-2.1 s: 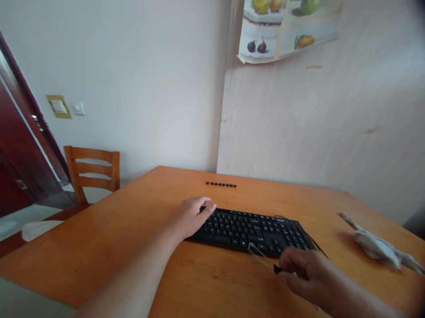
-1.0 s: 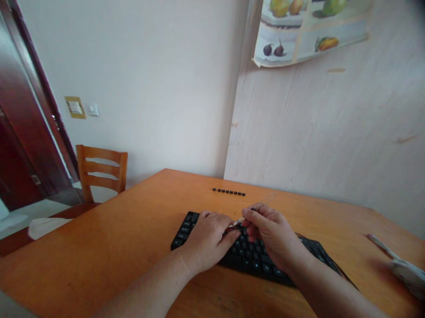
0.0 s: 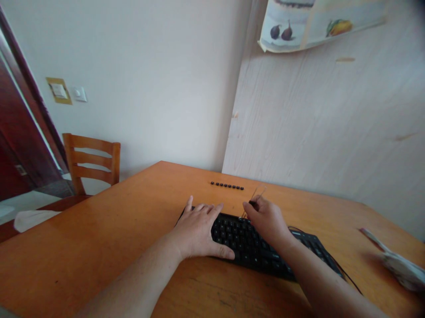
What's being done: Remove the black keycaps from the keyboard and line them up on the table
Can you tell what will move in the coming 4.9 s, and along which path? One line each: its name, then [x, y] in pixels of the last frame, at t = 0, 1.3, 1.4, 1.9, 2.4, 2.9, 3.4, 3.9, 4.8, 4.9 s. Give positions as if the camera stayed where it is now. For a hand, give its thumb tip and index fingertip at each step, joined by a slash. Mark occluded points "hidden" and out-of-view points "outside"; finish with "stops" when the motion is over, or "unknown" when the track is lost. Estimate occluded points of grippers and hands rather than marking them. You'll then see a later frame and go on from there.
wire keycap puller with black handle: [252, 204] [247, 209] [247, 209] [248, 208] [245, 209] [247, 208] stops
right hand: [247, 204]/[248, 210] [241, 209]/[243, 217] [240, 209]/[242, 217] [243, 211]/[245, 218] [241, 213]/[242, 218] [241, 211]/[241, 216] [241, 210]/[242, 216] [242, 209]/[244, 217] stops

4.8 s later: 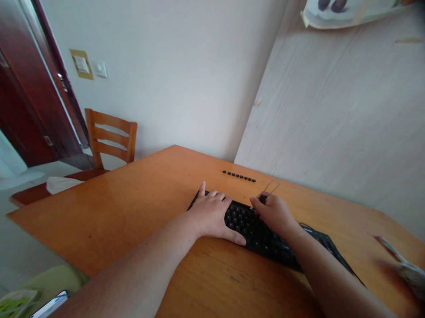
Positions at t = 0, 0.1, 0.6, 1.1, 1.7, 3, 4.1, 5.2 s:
wire keycap puller with black handle: [262, 199] [262, 199] [260, 199] [267, 197] [272, 192] [258, 209] [270, 180] [264, 182]
black keycap: hidden hidden hidden [256, 209] [251, 203] [244, 203] [262, 180] [257, 181]
left hand: [244, 241]/[234, 204] [244, 241]/[235, 204] [243, 240]/[234, 204] [245, 245]/[234, 204] [249, 210]/[245, 197] [240, 201]/[244, 201] [223, 186]/[222, 190] [218, 185]/[216, 190]
right hand: [253, 199]/[257, 209] [253, 199]/[257, 209] [252, 199]/[256, 208] [258, 197]/[261, 207] [256, 190]/[260, 202] [245, 209]/[243, 205] [265, 185]/[263, 185] [259, 184]/[258, 185]

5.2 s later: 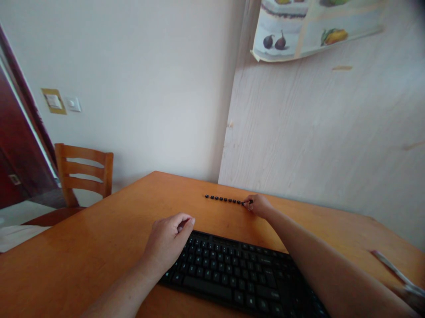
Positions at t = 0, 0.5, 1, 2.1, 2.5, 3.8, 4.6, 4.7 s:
wire keycap puller with black handle: [251, 201] [258, 199] [310, 213] [271, 225] [261, 231] [253, 234] [258, 234] [258, 235]
left hand: [193, 222]/[193, 227] [192, 222]/[192, 226] [192, 216]/[193, 217] [246, 283]/[233, 232] [245, 305]/[237, 236] [249, 312]/[236, 248] stops
right hand: [247, 205]/[246, 205] [251, 201]/[250, 201] [291, 210]/[288, 211] [260, 221]/[264, 230] [250, 229]/[256, 238] [246, 234]/[249, 238] [247, 234]/[253, 241] [248, 234]/[253, 241]

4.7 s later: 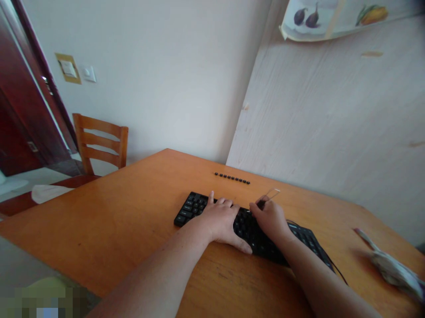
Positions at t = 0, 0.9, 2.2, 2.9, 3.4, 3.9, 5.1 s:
wire keycap puller with black handle: [261, 204] [271, 201] [262, 206] [258, 205] [275, 186] [265, 182] [258, 182]
black keycap: hidden [258, 206] [249, 207] [243, 201] [262, 187] [255, 185] [251, 184]
left hand: [251, 248]/[242, 210] [249, 248]/[243, 210] [251, 236]/[242, 209] [244, 200]/[243, 201] [234, 203]/[235, 203] stops
right hand: [253, 203]/[256, 209] [261, 196]/[262, 203] [253, 207]/[252, 209] [246, 206]/[243, 205] [265, 190]/[263, 190] [257, 188]/[257, 187] [252, 186]/[253, 186]

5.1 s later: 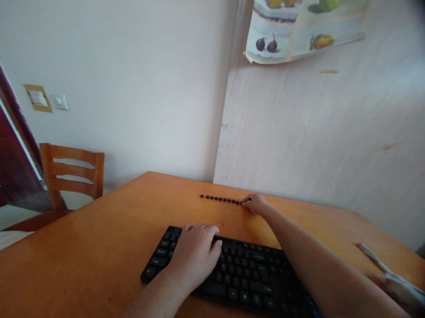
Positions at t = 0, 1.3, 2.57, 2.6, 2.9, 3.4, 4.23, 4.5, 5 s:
wire keycap puller with black handle: [249, 200] [269, 223] [254, 235] [255, 235] [256, 233] [260, 232] [257, 233] [260, 234] [248, 245]
left hand: [219, 242]/[221, 240] [221, 244]/[221, 240] [222, 246]/[220, 243] [222, 246]/[220, 244] [222, 246]/[220, 245] [222, 246]/[220, 245] [236, 244]/[236, 241] [230, 242]/[230, 231] [229, 238]/[230, 229]
right hand: [243, 205]/[244, 205] [258, 224]/[255, 222] [246, 238]/[246, 244] [246, 239]/[246, 245] [244, 233]/[248, 242] [249, 233]/[253, 240] [241, 233]/[242, 239] [245, 231]/[239, 221] [237, 246]/[233, 242]

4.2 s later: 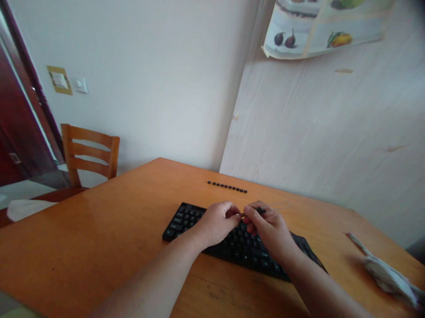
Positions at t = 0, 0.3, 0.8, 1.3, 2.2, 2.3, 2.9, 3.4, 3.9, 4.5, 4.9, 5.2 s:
wire keycap puller with black handle: [260, 209] [262, 210] [250, 221] [265, 196] [257, 191] [257, 191] [256, 192] [257, 192] [262, 188] [289, 190] [273, 207] [268, 210]
black keycap: [238, 215] [234, 214] [237, 215] [250, 192] stops
left hand: [241, 218]/[241, 217] [235, 217]/[235, 209] [235, 214]/[236, 208] [226, 211]/[228, 207] [226, 216]/[228, 213] [226, 216]/[228, 213] [225, 216]/[228, 214] [226, 216]/[228, 213] [226, 216]/[228, 213] [228, 217]/[228, 214] stops
right hand: [247, 208]/[246, 214] [250, 206]/[245, 201] [241, 220]/[238, 218] [254, 197]/[252, 198] [254, 195]/[252, 195] [253, 195]/[252, 195] [252, 196]/[251, 195] [252, 195]/[251, 195] [255, 188]/[254, 189] [277, 189]/[279, 192] [260, 202]/[265, 213] [257, 207]/[262, 217]

